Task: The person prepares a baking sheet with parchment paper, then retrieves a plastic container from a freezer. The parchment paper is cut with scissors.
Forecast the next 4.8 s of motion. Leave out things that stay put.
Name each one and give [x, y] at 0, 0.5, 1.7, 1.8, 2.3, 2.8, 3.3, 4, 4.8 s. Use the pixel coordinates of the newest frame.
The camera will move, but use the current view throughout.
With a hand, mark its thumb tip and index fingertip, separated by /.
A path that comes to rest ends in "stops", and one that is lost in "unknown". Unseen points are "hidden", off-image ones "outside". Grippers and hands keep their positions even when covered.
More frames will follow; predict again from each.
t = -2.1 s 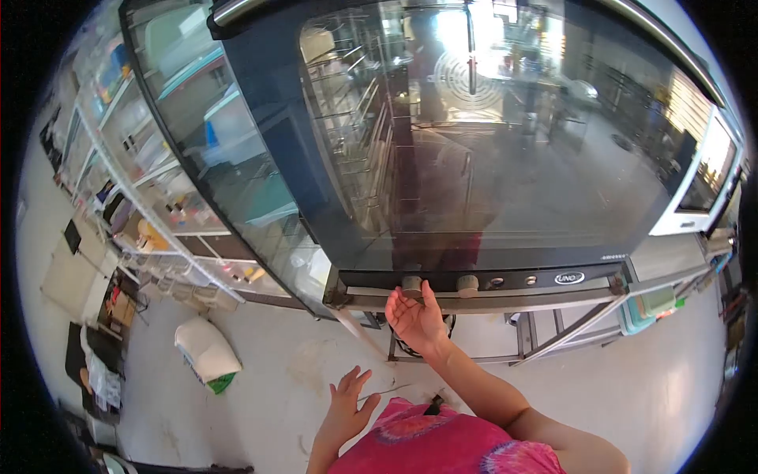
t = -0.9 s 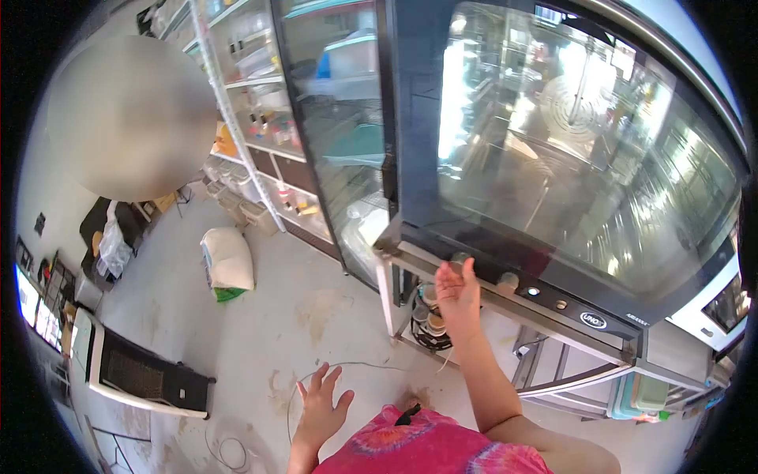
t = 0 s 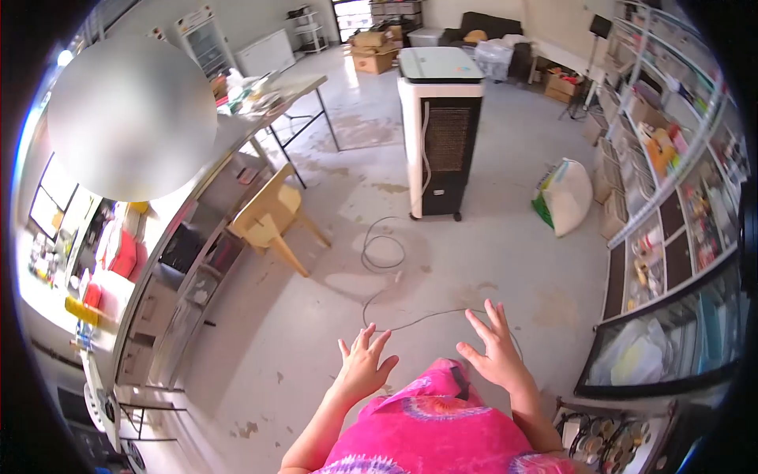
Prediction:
left hand: [398, 360]/[389, 332] [358, 208]/[355, 212] [322, 73]/[321, 73] [324, 67]/[323, 68] [328, 49]/[327, 50] [329, 35]/[327, 34] [318, 31]/[315, 31] [266, 50]/[261, 52] [227, 64]/[223, 66]
right hand: [460, 347]/[470, 313] [390, 196]/[390, 178] [327, 74]/[331, 69] [329, 69]/[332, 65] [334, 41]/[333, 40] [329, 29]/[328, 28] [323, 29]/[322, 28] [269, 41]/[265, 42] [227, 61]/[223, 63]

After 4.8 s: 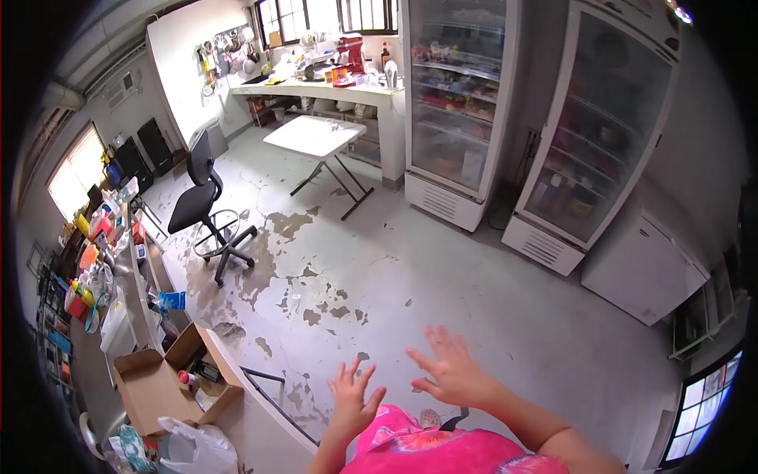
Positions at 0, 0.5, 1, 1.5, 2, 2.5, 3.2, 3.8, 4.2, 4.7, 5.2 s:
glass freezer door: [456, 92] [456, 92] [456, 92] [456, 92] [456, 92] [456, 92] [460, 63] [464, 65] [476, 72] [528, 108] [560, 145]
left hand: [387, 394]/[378, 369] [301, 274]/[295, 261] [296, 191]/[297, 183] [285, 168]/[282, 170] [296, 130]/[297, 133] [321, 114]/[325, 107] [345, 104]/[345, 100] [344, 107]/[345, 103] [338, 106]/[338, 108] [340, 109]/[339, 111] [393, 86]/[395, 84]
right hand: [414, 383]/[412, 349] [308, 256]/[306, 237] [301, 184]/[304, 173] [299, 134]/[308, 135] [318, 115]/[321, 114] [353, 83]/[354, 76] [399, 56]/[401, 57] [392, 59]/[393, 59] [375, 64]/[374, 65] [402, 64]/[410, 59] [433, 74]/[445, 72]

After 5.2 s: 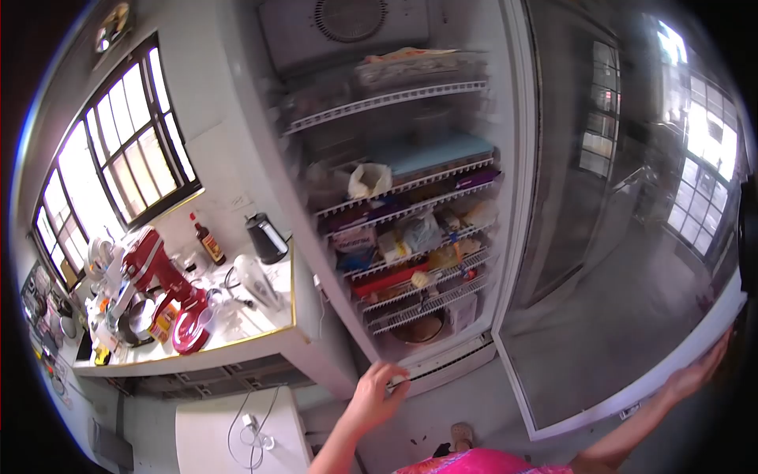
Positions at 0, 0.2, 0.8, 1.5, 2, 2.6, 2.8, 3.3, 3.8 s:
glass freezer door: [628, 231] [634, 228] [624, 224] [617, 202] stops
round clear plastic tub: [423, 128] [423, 128] [430, 119] [447, 198] [402, 311] [404, 325] [404, 330] [401, 373] [370, 468]
rectangular container with blue lid: [436, 158] [436, 158] [436, 158] [436, 158] [426, 152] [438, 158] [439, 158] [461, 174] [489, 221]
left hand: [406, 385]/[404, 375] [456, 235]/[453, 216] [439, 123]/[422, 114] [445, 234]/[417, 226] [411, 345]/[384, 343] [408, 359]/[383, 355] [414, 361]/[386, 361] [422, 407]/[389, 409] outside
right hand: [721, 346]/[729, 325] [722, 348]/[729, 332] [712, 327]/[726, 314] [459, 168]/[460, 153] [444, 163]/[445, 154] [469, 161]/[481, 158] [462, 145]/[462, 154] [488, 169]/[485, 174] [527, 261]/[523, 247]

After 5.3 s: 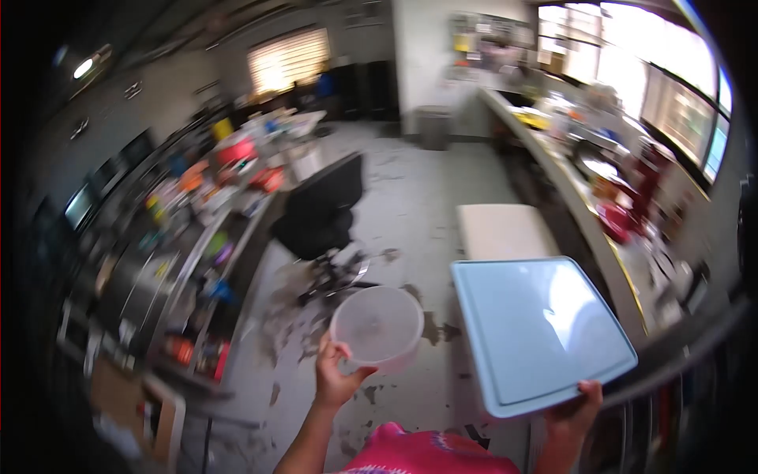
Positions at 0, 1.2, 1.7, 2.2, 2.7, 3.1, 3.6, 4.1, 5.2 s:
round clear plastic tub: [378, 328] [185, 351] [169, 325] [159, 279] [124, 304] [109, 317] [108, 327] [99, 330] [103, 336]
rectangular container with blue lid: [539, 333] [250, 292] [201, 252] [193, 229] [155, 243] [120, 272] [116, 293] [112, 301] [119, 325]
left hand: [374, 364]/[345, 355] [191, 363]/[177, 371] [171, 327]/[159, 333] [162, 275]/[151, 279] [127, 298]/[119, 303] [110, 312]/[105, 317] [110, 321]/[105, 326] [102, 321]/[98, 327] [106, 328]/[101, 333]
right hand: [585, 382]/[574, 361] [289, 287]/[284, 281] [218, 240]/[216, 242] [203, 223]/[203, 224] [164, 232]/[164, 234] [122, 260]/[123, 263] [117, 285]/[119, 287] [112, 294]/[115, 298] [126, 329]/[127, 331]

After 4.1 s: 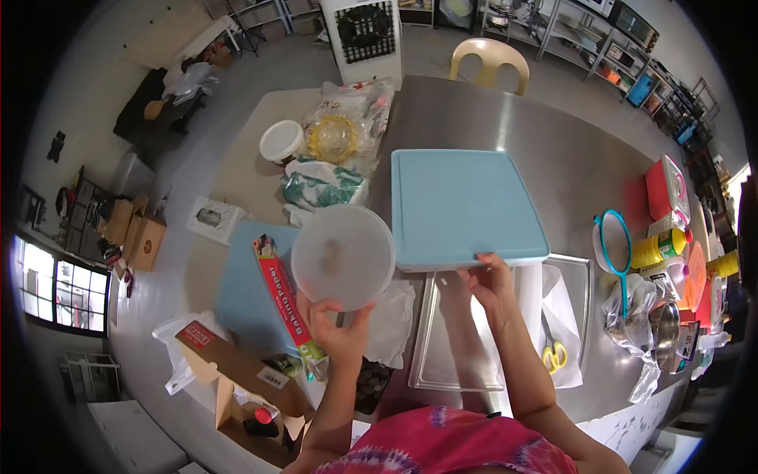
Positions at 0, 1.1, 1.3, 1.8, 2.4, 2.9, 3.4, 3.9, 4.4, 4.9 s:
round clear plastic tub: [343, 257] [326, 333] [365, 335] [473, 347] [502, 345] [492, 358] [433, 382] stops
rectangular container with blue lid: [463, 209] [409, 265] stops
metal baking sheet: [500, 324] [500, 324] [500, 324] [510, 316] [519, 330] [531, 334] [548, 343] stops
left hand: [368, 304]/[335, 308] [345, 381]/[313, 385] [374, 386]/[342, 385] [469, 403]/[442, 393] [501, 388]/[484, 387] [488, 399]/[475, 396] [434, 419]/[420, 416] [490, 425]/[487, 425] [536, 444]/[543, 445] outside
right hand: [479, 255]/[472, 246] [398, 341]/[395, 336] [455, 362]/[445, 354] [579, 370]/[587, 361] [586, 392]/[594, 380] [596, 389]/[604, 377] [591, 380]/[597, 371] [562, 396]/[562, 389] [554, 447]/[552, 450] [495, 459]/[500, 449]

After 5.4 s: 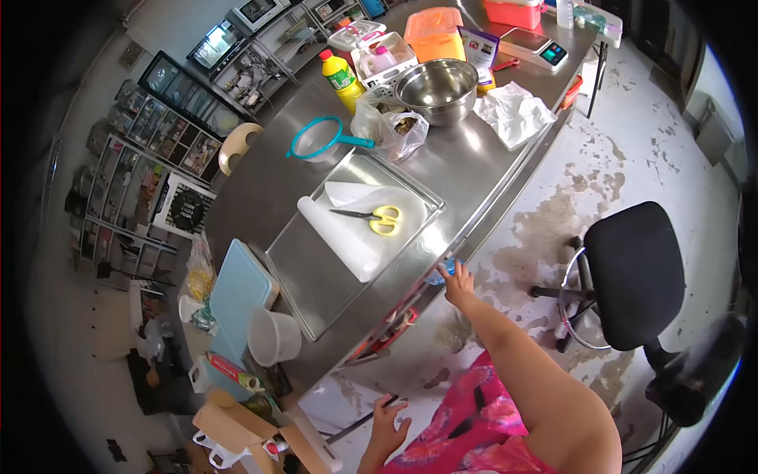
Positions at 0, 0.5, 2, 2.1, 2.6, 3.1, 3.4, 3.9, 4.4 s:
blue plastic glove packet: [443, 271] [454, 277] outside outside [533, 463] [539, 472] [503, 462] [436, 402] [460, 252]
clear plastic glove: hidden hidden hidden hidden outside [556, 466] [515, 443] [467, 424] [425, 380]
left hand: [409, 421]/[406, 405] [422, 382]/[419, 368] [454, 455]/[444, 452] [463, 449]/[453, 448] [508, 438]/[508, 441] [531, 443]/[532, 445] [504, 443]/[509, 438] [482, 435]/[468, 407] [426, 393]/[429, 387]
right hand: [450, 286]/[439, 265] [446, 294]/[446, 293] [453, 459]/[458, 453] [467, 464]/[477, 457] outside outside/[553, 460] [508, 459]/[513, 436] [466, 386]/[462, 387] [443, 271]/[453, 265]

